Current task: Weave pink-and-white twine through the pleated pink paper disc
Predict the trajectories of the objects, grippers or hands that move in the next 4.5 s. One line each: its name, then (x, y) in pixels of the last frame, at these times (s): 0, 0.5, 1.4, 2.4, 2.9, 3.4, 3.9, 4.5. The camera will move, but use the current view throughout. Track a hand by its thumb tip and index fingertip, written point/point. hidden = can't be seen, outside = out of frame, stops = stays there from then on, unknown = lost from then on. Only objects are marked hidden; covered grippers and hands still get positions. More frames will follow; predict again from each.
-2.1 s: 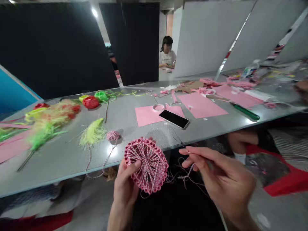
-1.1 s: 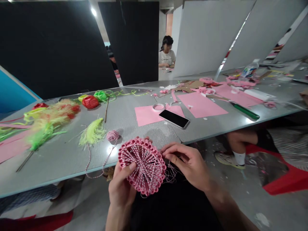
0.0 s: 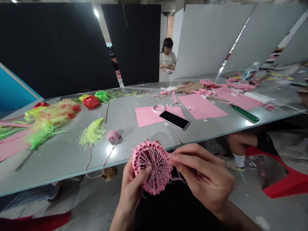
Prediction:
pleated pink paper disc: (152, 167) (155, 171) (153, 176) (148, 182) (151, 187) (153, 178) (136, 173) (144, 152)
length of pink-and-white twine: (177, 177) (177, 183) (179, 183) (173, 183) (179, 170) stops
black-screen smartphone: (175, 120) (175, 120) (175, 120) (175, 120) (172, 119) (170, 117) (167, 120) (170, 119)
left hand: (151, 163)/(149, 145) (145, 154)/(151, 147) (143, 154)/(149, 152) (141, 159)/(147, 154) (149, 166)/(156, 160) (152, 155)/(156, 155) (126, 153)/(132, 148) (137, 143)/(136, 133)
right hand: (173, 161)/(167, 157) (159, 144)/(150, 143) (156, 152)/(155, 144) (155, 165)/(148, 153) (165, 120)/(162, 125) (167, 121)/(168, 110) (164, 123)/(165, 119) (149, 149)/(145, 141)

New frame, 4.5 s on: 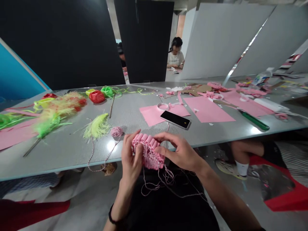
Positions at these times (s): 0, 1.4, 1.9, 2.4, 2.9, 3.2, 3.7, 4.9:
pleated pink paper disc: (148, 151) (124, 140) (105, 143) (120, 141) (117, 131) (120, 132) (123, 135) (154, 151)
length of pink-and-white twine: (167, 179) (169, 176) (171, 176) (168, 177) (164, 174) (152, 184) (135, 208) (169, 181)
left hand: (141, 141)/(141, 131) (134, 148)/(122, 139) (113, 148)/(93, 141) (125, 149)/(110, 140) (124, 138)/(108, 129) (127, 140)/(112, 132) (129, 143)/(115, 134) (160, 165)/(152, 158)
right hand: (153, 148)/(149, 140) (195, 120)/(193, 121) (221, 138)/(224, 135) (180, 177)/(174, 176) outside/(114, 227) (165, 179)/(159, 175) (130, 204)/(126, 197) (162, 165)/(162, 169)

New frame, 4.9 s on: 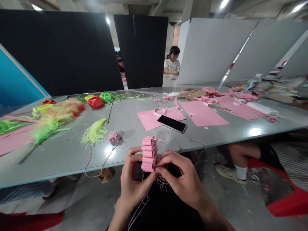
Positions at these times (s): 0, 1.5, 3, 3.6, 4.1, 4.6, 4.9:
pleated pink paper disc: (150, 154) (137, 150) (140, 150) (153, 155) (151, 159) (158, 162) (155, 160)
length of pink-and-white twine: (162, 182) (161, 183) (160, 181) (163, 182) (183, 166) (183, 175) (179, 166)
black-screen smartphone: (172, 124) (172, 124) (185, 129) stops
left hand: (155, 168)/(147, 161) (145, 162)/(133, 156) (149, 161)/(137, 155) (161, 170)/(152, 164) (162, 176)/(151, 166) (171, 182)/(163, 173) (162, 176)/(157, 172)
right hand: (156, 168)/(156, 171) (185, 132)/(183, 132) (186, 133)/(189, 125) (164, 166)/(165, 168) (208, 154)/(205, 152) (163, 173)/(161, 176) (187, 156)/(185, 161)

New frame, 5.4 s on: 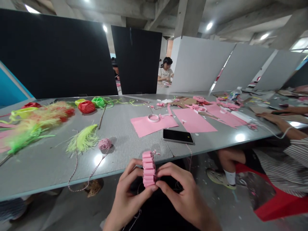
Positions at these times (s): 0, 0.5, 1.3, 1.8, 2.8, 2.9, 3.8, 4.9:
length of pink-and-white twine: (176, 184) (185, 174) (179, 184) (181, 179) (177, 185) (169, 174) (174, 184) (172, 184)
left hand: (156, 185)/(151, 181) (150, 180)/(147, 178) (154, 184)/(150, 180) (151, 182)/(146, 179) (158, 190)/(153, 183) (154, 187)/(149, 181) (159, 192)/(154, 184) (159, 192)/(154, 184)
right hand: (159, 180)/(156, 181) (209, 156)/(209, 158) (181, 165)/(178, 162) (196, 152)/(194, 152) (160, 176)/(158, 182) (177, 161)/(174, 164) (160, 179)/(157, 183) (158, 181)/(156, 186)

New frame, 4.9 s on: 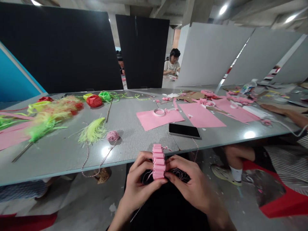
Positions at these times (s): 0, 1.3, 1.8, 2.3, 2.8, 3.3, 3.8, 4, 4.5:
pleated pink paper disc: (159, 162) (151, 159) (154, 161) (157, 162) (156, 161) (156, 160) (152, 158) (154, 161) (154, 161)
length of pink-and-white twine: (179, 175) (177, 170) (174, 171) (180, 172) (178, 172) (179, 171) (181, 170) (177, 171) (177, 172)
left hand: (167, 181)/(162, 174) (159, 176)/(153, 170) (162, 179)/(156, 172) (165, 181)/(159, 171) (165, 179)/(159, 171) (164, 179)/(159, 171) (160, 175)/(154, 169) (162, 178)/(157, 171) (162, 179)/(156, 170)
right hand: (165, 171)/(163, 176) (185, 151)/(182, 153) (171, 160)/(169, 163) (167, 167)/(166, 171) (162, 169)/(161, 174) (167, 168)/(166, 168) (187, 149)/(185, 146) (162, 166)/(161, 172) (162, 171)/(160, 171)

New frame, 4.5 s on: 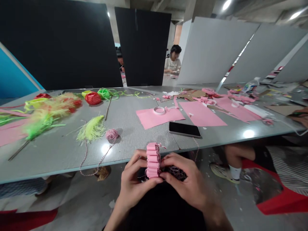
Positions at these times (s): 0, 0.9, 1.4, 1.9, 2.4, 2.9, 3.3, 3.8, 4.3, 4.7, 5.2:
pleated pink paper disc: (154, 160) (151, 158) (152, 161) (146, 159) (146, 159) (148, 159) (144, 158) (145, 157) (147, 157) (141, 154) (142, 151)
length of pink-and-white twine: (177, 173) (174, 172) (175, 173) (175, 172) (176, 172) (173, 171) (176, 171) (176, 170) (175, 176) (173, 173) (174, 178)
left hand: (162, 179)/(155, 170) (159, 176)/(153, 169) (160, 180)/(154, 171) (155, 176)/(148, 171) (156, 173)/(148, 170) (158, 176)/(151, 171) (153, 172)/(146, 169) (155, 173)/(147, 169) (154, 170)/(148, 165) (137, 159)/(136, 153) (113, 157)/(127, 146)
right hand: (162, 171)/(160, 171) (171, 158)/(170, 157) (165, 164)/(163, 167) (172, 154)/(170, 158) (177, 150)/(177, 150) (170, 159)/(167, 156) (183, 147)/(179, 145) (188, 144)/(187, 146) (162, 172)/(161, 177) (166, 157)/(166, 162) (156, 147)/(153, 139)

